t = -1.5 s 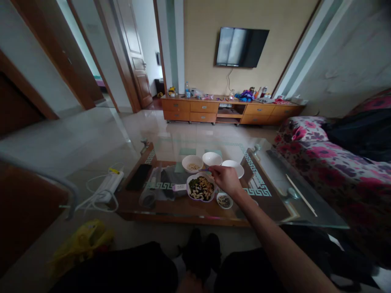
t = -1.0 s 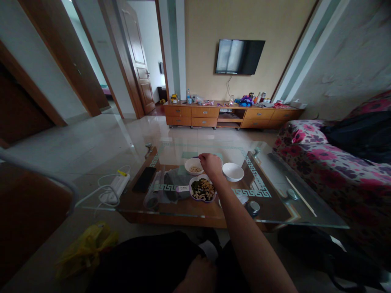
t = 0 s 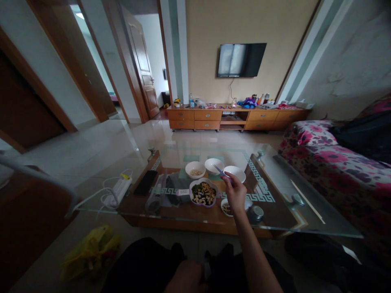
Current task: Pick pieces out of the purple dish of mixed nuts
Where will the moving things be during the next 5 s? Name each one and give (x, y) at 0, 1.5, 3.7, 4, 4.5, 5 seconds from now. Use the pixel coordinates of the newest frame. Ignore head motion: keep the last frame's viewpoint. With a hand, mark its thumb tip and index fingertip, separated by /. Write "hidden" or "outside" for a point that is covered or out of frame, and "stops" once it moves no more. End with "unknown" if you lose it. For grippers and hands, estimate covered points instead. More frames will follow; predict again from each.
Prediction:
purple tweezers: (222, 173) (214, 188) (217, 179) (213, 188) stops
right hand: (225, 177)/(223, 174) (213, 188)/(213, 191) (219, 177)/(218, 179) (212, 187)/(212, 190) stops

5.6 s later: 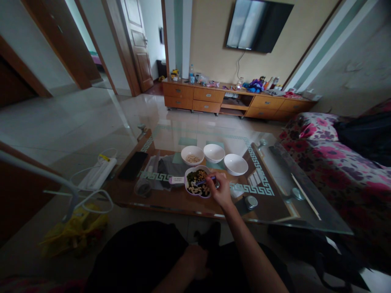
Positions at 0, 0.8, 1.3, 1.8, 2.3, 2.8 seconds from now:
purple tweezers: (206, 181) (205, 180) (206, 178) (205, 179) (206, 180) (209, 161)
right hand: (207, 177)/(206, 180) (202, 180)/(201, 182) (207, 175)/(206, 178) (204, 175)/(203, 178) (204, 177)/(202, 180) (212, 162)/(210, 162)

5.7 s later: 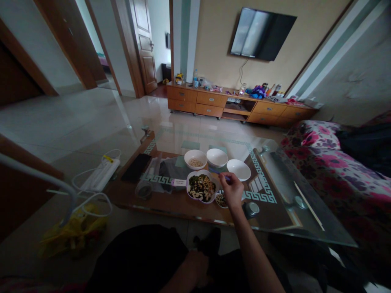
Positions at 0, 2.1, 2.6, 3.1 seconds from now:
purple tweezers: (222, 177) (216, 182) (216, 183) (215, 180)
right hand: (221, 174)/(220, 176) (214, 182)/(214, 191) (215, 181)/(213, 190) (215, 180)/(210, 182)

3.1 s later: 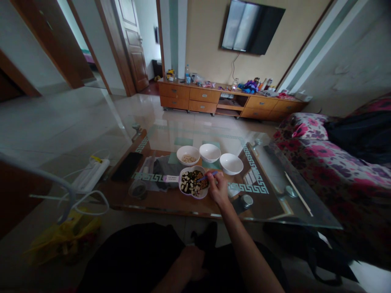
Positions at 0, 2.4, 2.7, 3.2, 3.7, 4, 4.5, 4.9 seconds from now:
purple tweezers: (208, 175) (208, 167) (213, 163) (213, 165) (208, 173) stops
right hand: (208, 174)/(204, 177) (207, 167)/(204, 167) (216, 162)/(210, 163) (219, 163)/(211, 164) (208, 171)/(204, 174) (208, 173)/(206, 180) stops

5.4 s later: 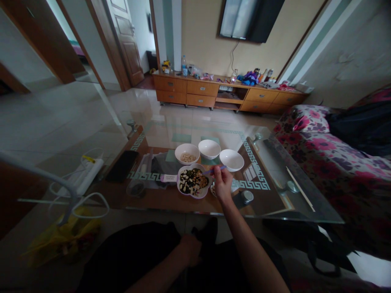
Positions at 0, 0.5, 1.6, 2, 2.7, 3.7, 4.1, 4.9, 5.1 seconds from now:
purple tweezers: (213, 169) (211, 165) (208, 166) (207, 159) (200, 171) (198, 168) (192, 170) (191, 170) (197, 163)
right hand: (216, 166)/(210, 171) (214, 163)/(208, 164) (210, 163)/(204, 167) (210, 160)/(205, 161) (199, 171)/(195, 171) (198, 170)/(197, 170) (194, 172)/(192, 173) (193, 173)/(190, 175) (198, 165)/(196, 165)

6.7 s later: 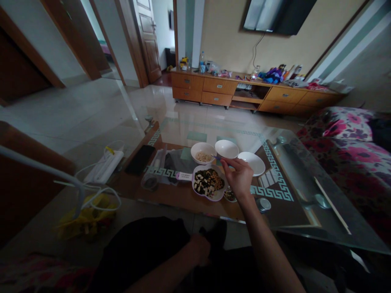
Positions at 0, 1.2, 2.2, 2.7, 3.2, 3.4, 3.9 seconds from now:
purple tweezers: (220, 158) (207, 173) (211, 172) (207, 173) stops
right hand: (222, 160)/(220, 160) (210, 173)/(208, 176) (214, 174)/(211, 175) (211, 175)/(207, 176) stops

